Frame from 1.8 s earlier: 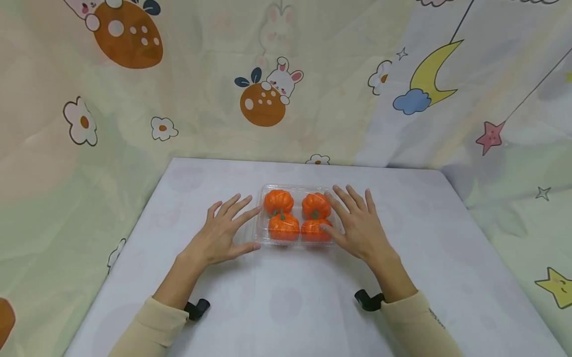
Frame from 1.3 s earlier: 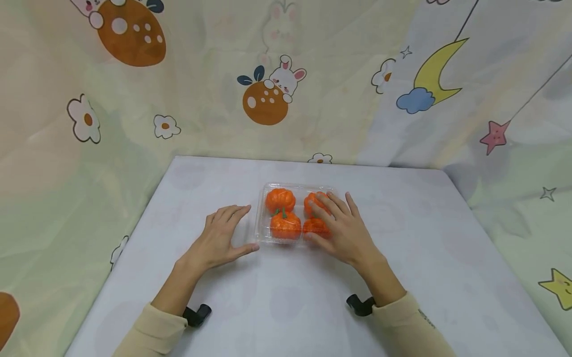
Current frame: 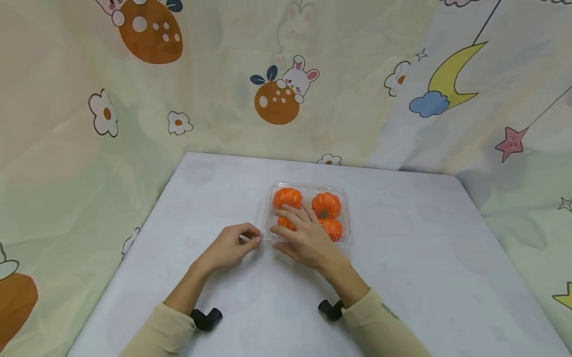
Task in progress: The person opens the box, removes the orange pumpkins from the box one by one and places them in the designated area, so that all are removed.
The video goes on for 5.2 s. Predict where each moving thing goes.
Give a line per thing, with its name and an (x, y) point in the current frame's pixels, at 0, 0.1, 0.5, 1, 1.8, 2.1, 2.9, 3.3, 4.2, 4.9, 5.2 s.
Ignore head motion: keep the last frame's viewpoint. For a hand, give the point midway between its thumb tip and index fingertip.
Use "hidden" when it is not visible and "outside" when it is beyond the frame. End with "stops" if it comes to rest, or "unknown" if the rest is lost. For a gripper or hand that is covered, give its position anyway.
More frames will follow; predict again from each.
clear plastic clamshell box: (307, 215) (308, 215) (308, 215) (310, 212) (314, 204) (314, 203) (315, 202) (315, 202) (311, 200) stops
left hand: (263, 241) (263, 241) (264, 240) (265, 237) (273, 232) (274, 232) (273, 233) (271, 231) (268, 228) (266, 222) (271, 221)
right hand: (274, 240) (273, 241) (271, 241) (273, 235) (280, 227) (282, 220) (284, 212) (290, 211) (327, 221) (348, 219) (349, 221)

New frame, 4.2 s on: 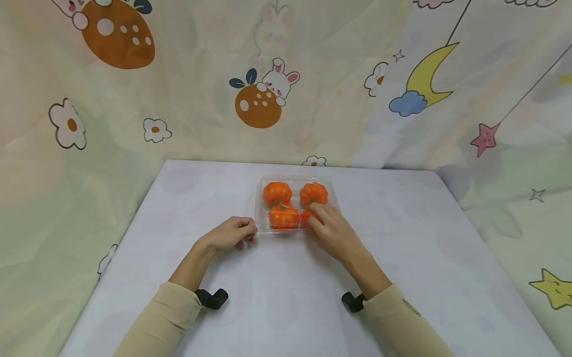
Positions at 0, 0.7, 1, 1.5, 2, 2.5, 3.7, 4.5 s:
right hand: (314, 225) (335, 222) (336, 223) (335, 217) (337, 216) (350, 200) (346, 151) (333, 170)

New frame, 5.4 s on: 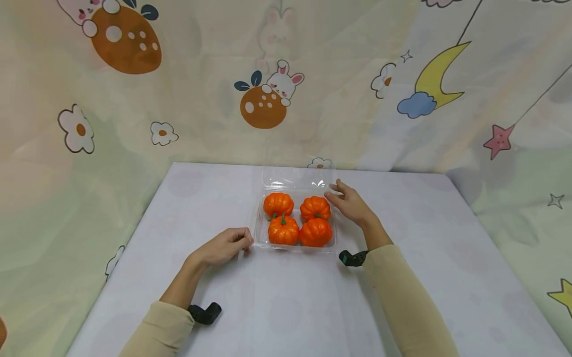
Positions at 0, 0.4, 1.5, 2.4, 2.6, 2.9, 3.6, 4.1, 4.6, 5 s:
small orange pumpkin: (315, 208) (315, 208) (315, 208) (317, 214) (316, 213) (318, 215) (314, 214) (316, 206) (330, 197) (344, 194)
right hand: (333, 186) (333, 190) (322, 202) (318, 209) (316, 210) (318, 211) (317, 217) (320, 209) (335, 199) (350, 196)

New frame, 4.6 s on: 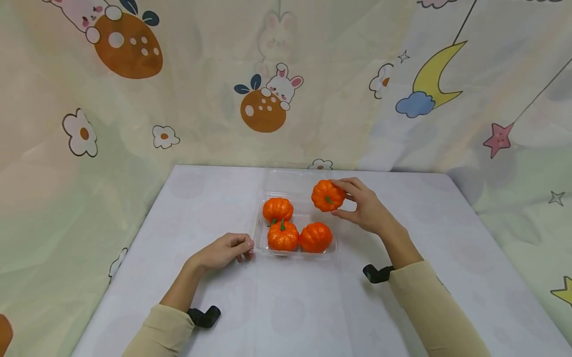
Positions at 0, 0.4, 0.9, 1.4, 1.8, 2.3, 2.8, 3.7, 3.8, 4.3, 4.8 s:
small orange pumpkin: (328, 195) (343, 192) (359, 197) (366, 204) stops
right hand: (335, 199) (350, 196) (367, 200) (374, 206) (377, 205) (375, 204) (376, 196) (333, 210) (330, 214) (324, 224) (315, 232)

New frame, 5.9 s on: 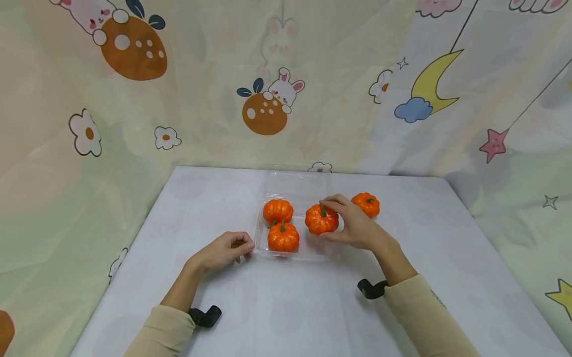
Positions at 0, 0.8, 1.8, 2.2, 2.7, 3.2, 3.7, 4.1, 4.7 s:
small orange pumpkin: (322, 219) (362, 202) (397, 207) (402, 212) stops
right hand: (323, 221) (365, 205) (398, 208) (407, 210) (406, 211) (404, 199) (372, 196) (350, 196) (318, 210)

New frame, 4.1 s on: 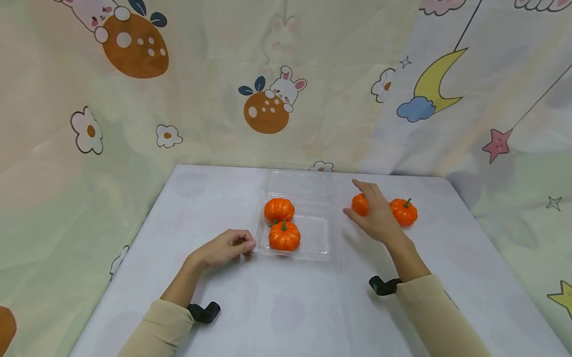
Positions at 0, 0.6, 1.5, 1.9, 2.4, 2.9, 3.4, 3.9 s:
small orange pumpkin: (284, 236) (284, 236) (284, 236) (284, 236) (284, 237) (286, 236) (292, 229) (301, 222)
right hand: (351, 196) (319, 209) (298, 230) (293, 238) (287, 238) (288, 236) (295, 231) (305, 225)

